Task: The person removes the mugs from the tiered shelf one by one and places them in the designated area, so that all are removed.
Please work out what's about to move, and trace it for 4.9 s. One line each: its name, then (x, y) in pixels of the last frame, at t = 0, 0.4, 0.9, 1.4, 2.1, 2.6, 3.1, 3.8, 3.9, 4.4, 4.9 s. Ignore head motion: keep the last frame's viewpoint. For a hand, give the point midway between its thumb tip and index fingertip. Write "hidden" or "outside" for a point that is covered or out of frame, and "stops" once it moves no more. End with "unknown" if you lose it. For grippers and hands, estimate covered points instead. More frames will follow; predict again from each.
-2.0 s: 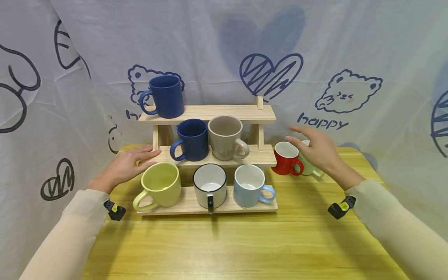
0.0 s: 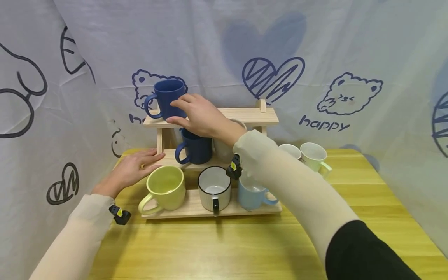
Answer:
dark blue mug: (169, 98) (169, 98) (171, 98) (172, 98) (174, 99) (175, 99) (175, 100) (175, 99) (176, 99) (178, 100) (180, 101)
right hand: (171, 114) (152, 108) (147, 106) (150, 107) (158, 107) (162, 106) (164, 105) (173, 105) (174, 105) (181, 104) (189, 104)

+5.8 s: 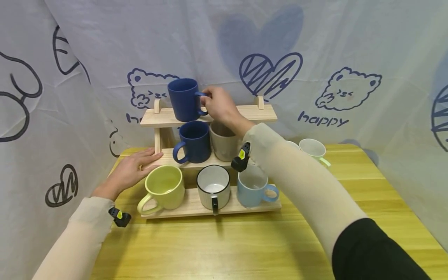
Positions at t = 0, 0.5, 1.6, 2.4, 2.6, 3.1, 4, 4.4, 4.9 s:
dark blue mug: (185, 100) (192, 95) (239, 84) (275, 87) (285, 88) (305, 100) (330, 122) (343, 132) (348, 143)
right hand: (201, 100) (209, 94) (257, 85) (291, 90) (299, 92) (320, 102) (345, 126) (356, 136) (360, 147)

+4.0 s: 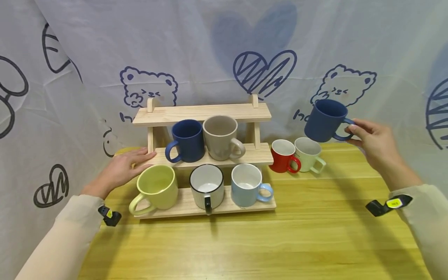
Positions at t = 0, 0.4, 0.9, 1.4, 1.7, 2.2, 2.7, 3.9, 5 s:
dark blue mug: (325, 121) (338, 131) (344, 141) (339, 151) (335, 156) (331, 159) stops
right hand: (340, 124) (350, 135) (355, 145) (349, 154) (344, 159) (339, 163) (338, 162) (317, 150) (267, 151)

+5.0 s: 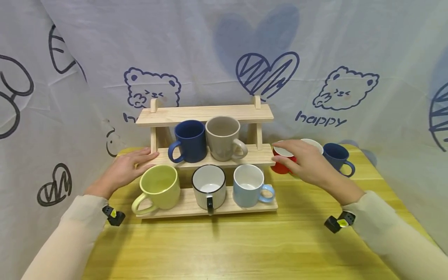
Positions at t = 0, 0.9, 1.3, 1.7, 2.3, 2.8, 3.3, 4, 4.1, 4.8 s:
beige mug: (223, 138) (223, 138) (223, 138) (227, 139) (236, 141) (258, 133) (287, 126) (333, 121) (338, 121) (361, 126)
right hand: (269, 152) (239, 148) (236, 148) (243, 143) (253, 140) (274, 135) (302, 129) (348, 126) (353, 126) (374, 131)

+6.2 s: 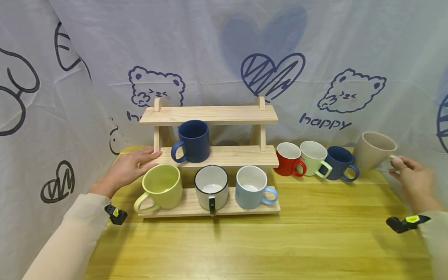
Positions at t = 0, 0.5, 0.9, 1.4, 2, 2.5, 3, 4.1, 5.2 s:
beige mug: (373, 151) (368, 157) (366, 160) stops
right hand: (382, 156) (375, 163) (371, 166) (370, 164) (382, 163) (359, 159) (326, 160) (268, 161) (212, 157)

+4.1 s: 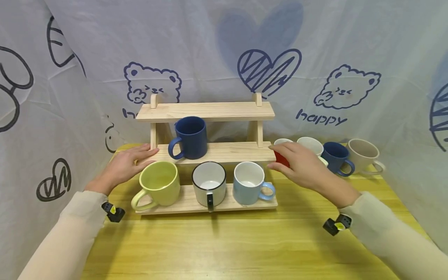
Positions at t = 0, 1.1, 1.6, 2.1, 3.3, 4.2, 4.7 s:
dark blue mug: (191, 138) (191, 138) (191, 138) (191, 138) (193, 138) (203, 137) (205, 137)
right hand: (265, 157) (209, 154) (186, 154) (172, 152) (179, 149) (203, 147) (215, 145)

